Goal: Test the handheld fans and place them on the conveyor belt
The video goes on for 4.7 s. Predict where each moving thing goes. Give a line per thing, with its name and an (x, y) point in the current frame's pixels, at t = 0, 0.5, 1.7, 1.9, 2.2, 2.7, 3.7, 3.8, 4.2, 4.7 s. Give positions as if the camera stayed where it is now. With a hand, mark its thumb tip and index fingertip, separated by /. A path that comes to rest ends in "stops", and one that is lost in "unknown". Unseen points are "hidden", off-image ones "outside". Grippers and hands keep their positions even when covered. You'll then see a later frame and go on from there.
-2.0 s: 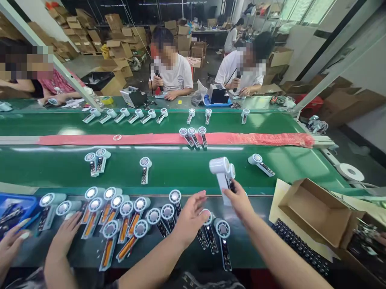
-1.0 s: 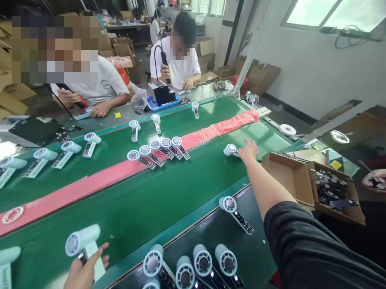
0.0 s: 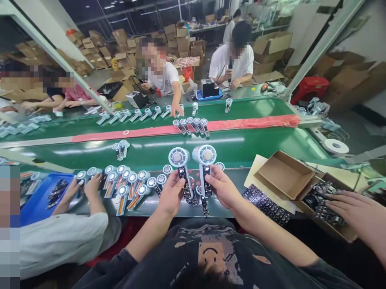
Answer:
light blue handheld fan: (180, 167) (167, 192) (110, 194) (108, 194) (105, 193) (103, 194) (113, 190) (113, 189) (102, 196) (109, 197)
light blue handheld fan: (205, 165) (184, 187) (103, 200) (102, 199) (83, 204) (93, 200) (111, 196) (106, 197) (93, 205) (107, 204)
left hand: (187, 176)/(184, 171) (180, 201)/(176, 183) (135, 204)/(143, 184) (133, 204)/(142, 184) (128, 204)/(139, 183) (128, 202)/(138, 184) (136, 199)/(147, 182) (135, 201)/(146, 183) (131, 207)/(143, 187) (133, 206)/(142, 188)
right hand: (203, 176)/(203, 168) (193, 196)/(193, 175) (143, 203)/(155, 182) (142, 202)/(157, 181) (135, 203)/(148, 184) (136, 202)/(147, 182) (146, 201)/(160, 183) (144, 201)/(158, 183) (138, 207)/(151, 186) (141, 206)/(155, 186)

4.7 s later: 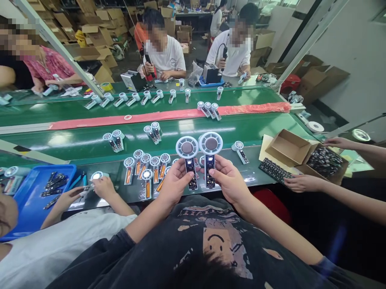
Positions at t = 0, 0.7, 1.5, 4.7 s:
light blue handheld fan: (189, 157) (195, 155) (187, 174) (168, 148)
light blue handheld fan: (210, 154) (217, 153) (209, 172) (239, 138)
left hand: (196, 171)/(190, 159) (201, 173)/(194, 156) (192, 183)/(191, 176) (156, 151)/(171, 146)
right hand: (207, 170)/(207, 154) (217, 167)/(210, 155) (205, 182)/(205, 176) (246, 146)/(232, 144)

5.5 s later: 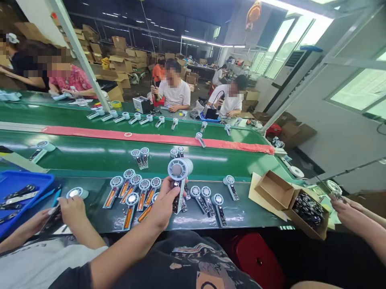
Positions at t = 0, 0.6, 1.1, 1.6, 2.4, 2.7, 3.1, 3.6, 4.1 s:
light blue handheld fan: (179, 178) (183, 178) (189, 180) (184, 181) (181, 183) (180, 183) (184, 183) (186, 185) (186, 186)
light blue handheld fan: hidden hidden (233, 184) (209, 185) (207, 191) (206, 191) (215, 188) (224, 185) (221, 183)
left hand: (181, 187)/(179, 178) (180, 189)/(179, 180) (187, 195)/(182, 183) (193, 198)/(181, 185) (189, 198)/(179, 190) (189, 198)/(179, 190) (196, 197)/(186, 189) (208, 200)/(195, 188) (206, 199)/(193, 189)

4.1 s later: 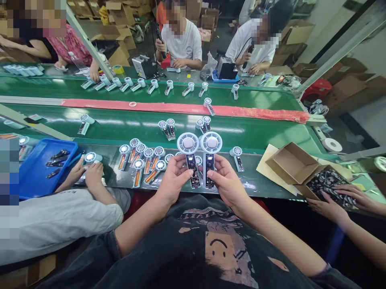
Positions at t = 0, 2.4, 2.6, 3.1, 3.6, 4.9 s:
light blue handheld fan: (190, 155) (217, 106) stops
light blue handheld fan: (210, 154) (223, 106) stops
light blue handheld fan: (200, 125) (211, 135) (212, 133) (188, 147) (162, 157) (153, 152)
light blue handheld fan: (207, 123) (218, 129) (219, 127) (198, 132) (183, 142) (170, 154)
left hand: (195, 169)/(185, 159) (196, 169)/(193, 173) (198, 171)/(196, 174) (198, 153)/(195, 151) (177, 159)/(176, 158) (169, 168)/(170, 154)
right hand: (206, 172)/(209, 156) (212, 137)/(219, 133) (212, 138)/(218, 134) (193, 155)/(198, 140) (181, 161)/(182, 154) (179, 173)/(174, 161)

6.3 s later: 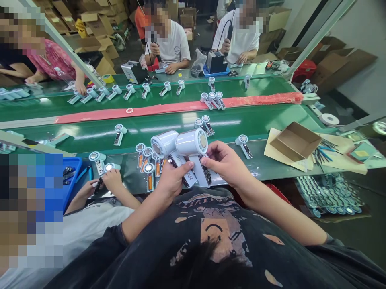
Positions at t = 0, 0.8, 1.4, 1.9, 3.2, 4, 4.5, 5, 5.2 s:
light blue handheld fan: (168, 149) (180, 151) (176, 151) (188, 156) (177, 149) (180, 154) (178, 155) (181, 153) (182, 151)
light blue handheld fan: (194, 150) (200, 150) (210, 147) (215, 145) (199, 149) (205, 152) (202, 154) (204, 153) (205, 150)
left hand: (197, 162)/(189, 151) (200, 162)/(195, 147) (194, 160)/(186, 156) (196, 167)/(193, 161) (202, 165)/(187, 150) (201, 168)/(190, 152) (200, 169)/(189, 152) (188, 170)/(189, 158) (191, 170)/(191, 158)
right hand: (198, 160)/(203, 153) (202, 164)/(192, 149) (210, 159)/(208, 157) (213, 163)/(213, 150) (200, 185)/(198, 149) (202, 168)/(202, 156) (202, 173)/(204, 156) (203, 166)/(206, 156) (203, 168)/(206, 153)

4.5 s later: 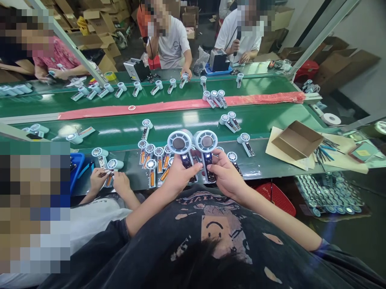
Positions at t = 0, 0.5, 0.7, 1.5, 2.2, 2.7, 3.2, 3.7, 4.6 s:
light blue handheld fan: (182, 150) (185, 148) (186, 146) (188, 147) (190, 147) (191, 149) (191, 146) (197, 145) (202, 148)
light blue handheld fan: (206, 149) (208, 148) (209, 145) (210, 143) (212, 144) (213, 146) (213, 144) (218, 143) (223, 146)
left hand: (204, 164)/(193, 147) (192, 164)/(193, 153) (195, 164)/(195, 153) (196, 165)/(192, 152) (196, 166)/(193, 152) (197, 165)/(195, 152) (198, 163)/(195, 150) (204, 161)/(201, 150) (210, 164)/(205, 152)
right hand: (206, 167)/(208, 152) (207, 161)/(209, 152) (207, 162)/(210, 149) (205, 161)/(211, 146) (207, 162)/(212, 147) (207, 163)/(213, 149) (211, 160)/(214, 147) (213, 159)/(219, 147) (221, 163)/(224, 150)

